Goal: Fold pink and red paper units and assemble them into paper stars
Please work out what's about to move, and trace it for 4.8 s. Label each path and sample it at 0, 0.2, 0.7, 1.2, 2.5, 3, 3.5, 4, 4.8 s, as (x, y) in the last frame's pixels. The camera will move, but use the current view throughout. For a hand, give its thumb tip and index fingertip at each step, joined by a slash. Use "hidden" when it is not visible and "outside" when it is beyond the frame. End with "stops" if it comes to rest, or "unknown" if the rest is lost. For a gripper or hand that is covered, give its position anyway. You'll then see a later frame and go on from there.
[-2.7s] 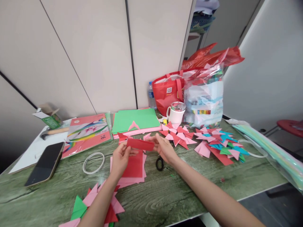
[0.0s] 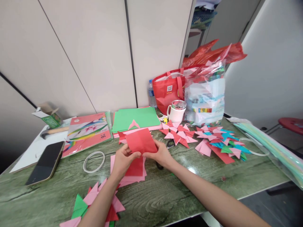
left hand: (141, 152)/(138, 144) (140, 151)/(140, 146) (140, 150)/(140, 146) (140, 151)/(141, 145) (140, 149)/(139, 148) (139, 149)/(138, 147) (143, 154)/(140, 151) (140, 151)/(138, 154) (137, 149)/(138, 144)
right hand: (142, 155)/(143, 144) (142, 154)/(143, 144) (140, 158)/(142, 143) (141, 156)/(143, 146) (143, 156)/(142, 150) (145, 158)/(141, 149) (141, 154)/(142, 148) (143, 153)/(143, 147) (148, 151)/(142, 149)

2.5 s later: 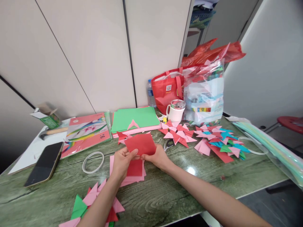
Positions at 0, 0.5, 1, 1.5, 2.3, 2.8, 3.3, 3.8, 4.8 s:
left hand: (139, 150)/(139, 148) (139, 149)/(137, 147) (142, 154)/(139, 151) (139, 151)/(138, 154) (136, 149)/(138, 144) (136, 149)/(134, 139) (138, 150)/(137, 141) (140, 151)/(141, 142) (146, 156)/(145, 146)
right hand: (142, 156)/(142, 150) (144, 158)/(140, 149) (141, 154)/(141, 148) (142, 153)/(142, 147) (147, 151)/(141, 149) (143, 156)/(140, 153) (141, 154)/(146, 149) (143, 152)/(148, 136) (143, 153)/(145, 140)

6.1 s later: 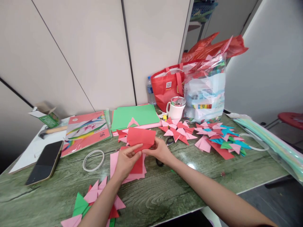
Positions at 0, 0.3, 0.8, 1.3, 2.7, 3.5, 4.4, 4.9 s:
left hand: (143, 152)/(143, 145) (143, 153)/(143, 145) (140, 152)/(141, 144) (140, 151)/(139, 144) (140, 151)/(140, 142) (137, 147)/(136, 138) (134, 145)/(132, 137) (137, 147)/(136, 138)
right hand: (142, 152)/(143, 141) (142, 153)/(143, 142) (145, 148)/(144, 142) (146, 142)/(146, 140) (148, 140)/(150, 137) (145, 150)/(142, 142) (142, 158)/(140, 152) (141, 151)/(147, 148)

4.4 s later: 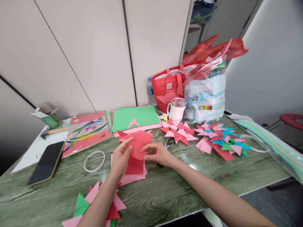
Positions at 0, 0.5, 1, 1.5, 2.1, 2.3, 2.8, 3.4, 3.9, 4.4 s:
left hand: (135, 146)/(133, 138) (138, 148)/(137, 139) (143, 153)/(139, 139) (143, 152)/(140, 140) (143, 152)/(141, 141) (143, 152)/(141, 141) (144, 154)/(141, 140) (143, 153)/(141, 141) (144, 154)/(142, 143) (143, 154)/(144, 145)
right hand: (143, 159)/(141, 152) (142, 152)/(148, 149) (144, 148)/(150, 147) (144, 148)/(152, 149) (144, 149)/(147, 150) (144, 149)/(147, 149) (143, 150)/(146, 149) (143, 150)/(146, 149) (144, 150)/(145, 149) (144, 154)/(144, 149)

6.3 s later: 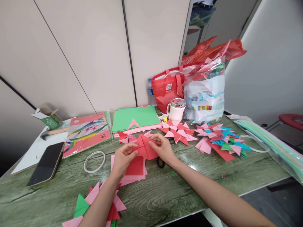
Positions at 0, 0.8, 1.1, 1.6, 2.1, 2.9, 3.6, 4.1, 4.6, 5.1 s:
red square paper sheet: (144, 146) (140, 149) (139, 148) (139, 149) (139, 149) (141, 146) stops
left hand: (140, 151)/(137, 147) (135, 146)/(135, 140) (133, 145)/(133, 140) (135, 146)/(134, 140) (135, 147)/(135, 140) (139, 149)/(139, 141) (141, 152)/(136, 138) stops
right hand: (149, 143)/(150, 141) (149, 148)/(141, 147) (148, 154)/(141, 149) (144, 161)/(141, 153) (141, 165)/(140, 154) (141, 156)/(149, 150) (143, 154)/(144, 147) (144, 151)/(145, 145) stops

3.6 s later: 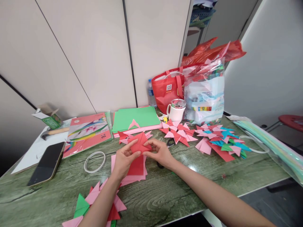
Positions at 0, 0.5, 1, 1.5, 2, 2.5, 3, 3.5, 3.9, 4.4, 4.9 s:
left hand: (142, 152)/(137, 139) (143, 155)/(137, 138) (142, 154)/(137, 138) (142, 154)/(137, 138) (144, 153)/(140, 140) (137, 146)/(133, 137) (142, 149)/(139, 155) (141, 148)/(140, 154) (143, 151)/(142, 154) (142, 151)/(134, 147) (143, 153)/(141, 148)
right hand: (143, 154)/(144, 147) (144, 151)/(145, 146) (144, 150)/(146, 146) (145, 150)/(146, 145) (146, 147)/(146, 144) (147, 146)/(146, 145) (144, 151)/(145, 146) (144, 151)/(145, 145) (145, 150)/(146, 144) (144, 150)/(145, 145) (143, 153)/(145, 149)

